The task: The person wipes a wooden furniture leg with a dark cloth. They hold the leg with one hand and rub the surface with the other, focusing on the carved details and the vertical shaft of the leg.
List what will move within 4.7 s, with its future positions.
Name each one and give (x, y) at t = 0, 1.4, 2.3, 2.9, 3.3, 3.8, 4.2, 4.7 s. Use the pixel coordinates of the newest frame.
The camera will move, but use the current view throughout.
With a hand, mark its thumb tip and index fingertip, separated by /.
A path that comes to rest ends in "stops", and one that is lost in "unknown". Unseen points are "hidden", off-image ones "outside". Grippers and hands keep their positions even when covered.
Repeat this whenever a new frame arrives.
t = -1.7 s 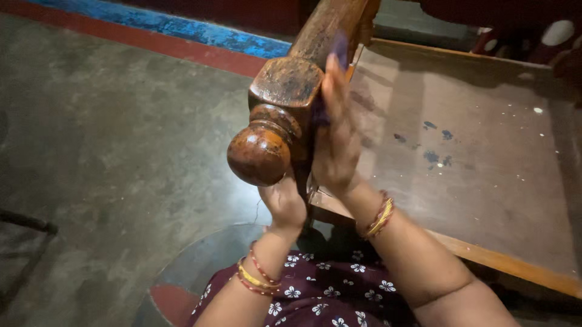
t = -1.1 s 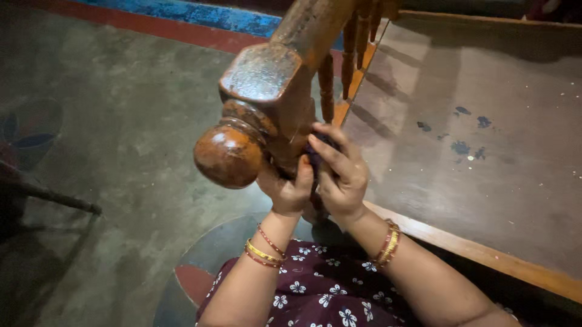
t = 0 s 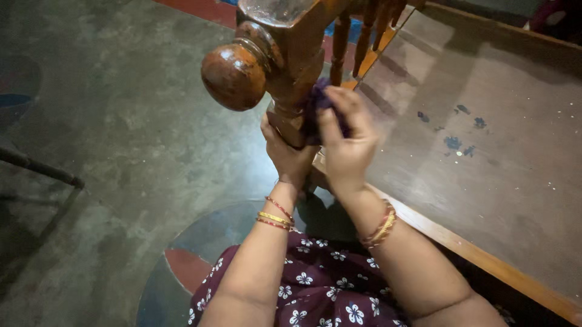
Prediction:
dark purple cloth: (320, 107) (323, 121) (303, 119) (326, 116) (264, 102) (313, 97) (281, 123) (355, 107)
left hand: (317, 133)/(267, 110) (316, 131)/(267, 110) (309, 141)/(293, 124) (310, 134)/(263, 110) (313, 136)/(272, 108) (311, 137)/(267, 113) (307, 133)/(265, 107) (309, 116)/(258, 93)
right hand: (326, 111)/(330, 97) (316, 113)/(320, 107) (262, 130)/(265, 120) (326, 118)/(307, 103) (297, 116)/(276, 104) (278, 116)/(268, 102) (303, 119)/(296, 117) (364, 109)/(367, 90)

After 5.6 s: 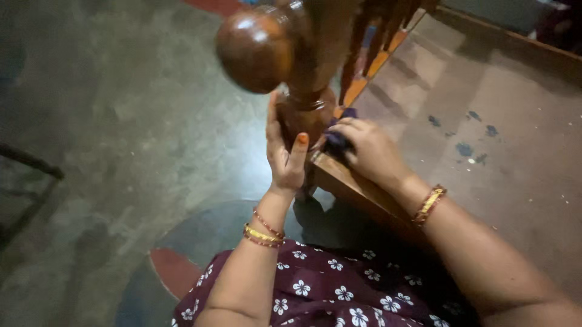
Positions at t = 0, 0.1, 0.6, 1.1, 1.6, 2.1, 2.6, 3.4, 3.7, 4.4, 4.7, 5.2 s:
dark purple cloth: (338, 138) (345, 134) (287, 130) (293, 138) (281, 116) (292, 131) (352, 132) (360, 112) (350, 128) (361, 105) (354, 132) (353, 134)
left hand: (307, 134)/(273, 97) (301, 133)/(281, 99) (305, 136)/(299, 111) (259, 133)/(304, 117) (267, 136)/(304, 123) (258, 132)/(291, 122) (311, 134)/(291, 110) (329, 136)/(294, 107) stops
right hand: (345, 151)/(332, 129) (355, 142)/(341, 118) (312, 149)/(298, 138) (319, 169)/(299, 151) (303, 136)/(285, 115) (313, 153)/(301, 145) (356, 145)/(357, 129) (361, 128)/(367, 99) (353, 139)/(357, 110) (368, 101)/(366, 74) (355, 121)/(340, 104) (351, 112)/(335, 105)

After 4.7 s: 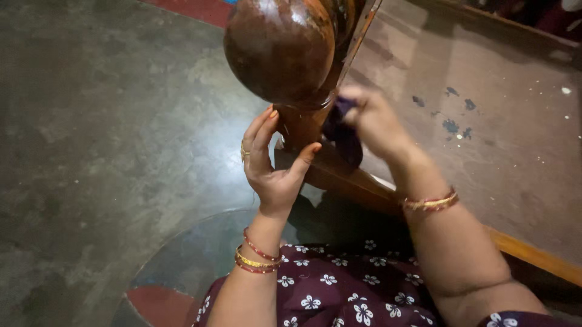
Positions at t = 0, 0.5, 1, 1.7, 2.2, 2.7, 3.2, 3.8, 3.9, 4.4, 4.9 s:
dark purple cloth: (342, 130) (341, 133) (325, 128) (334, 69) (324, 84) (322, 101) (324, 100) (349, 71) (350, 75) (322, 116) (318, 119)
left hand: (319, 143)/(275, 114) (318, 143)/(275, 113) (298, 147)/(248, 115) (298, 146)/(248, 114) (300, 148)/(249, 115) (298, 147)/(246, 115) (300, 147)/(249, 115) (304, 145)/(254, 113) (304, 145)/(254, 113) (305, 148)/(252, 116) (300, 144)/(253, 114)
right hand: (342, 118)/(324, 101) (338, 110)/(320, 103) (325, 96)/(305, 89) (339, 85)/(340, 66) (321, 95)/(314, 72) (319, 112)/(301, 92) (319, 100)/(310, 83) (347, 86)/(350, 56) (347, 86)/(351, 66) (325, 142)/(324, 135) (314, 139)/(318, 121)

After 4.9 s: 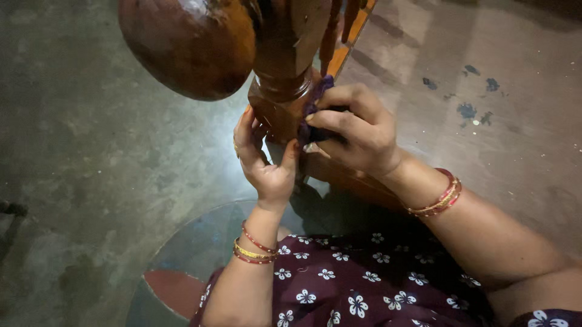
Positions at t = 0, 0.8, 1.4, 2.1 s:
dark purple cloth: (314, 113) (337, 77) (337, 80) (316, 120)
right hand: (312, 134)/(313, 116) (327, 103)/(327, 94) (325, 98)/(336, 80) (313, 133)/(321, 115)

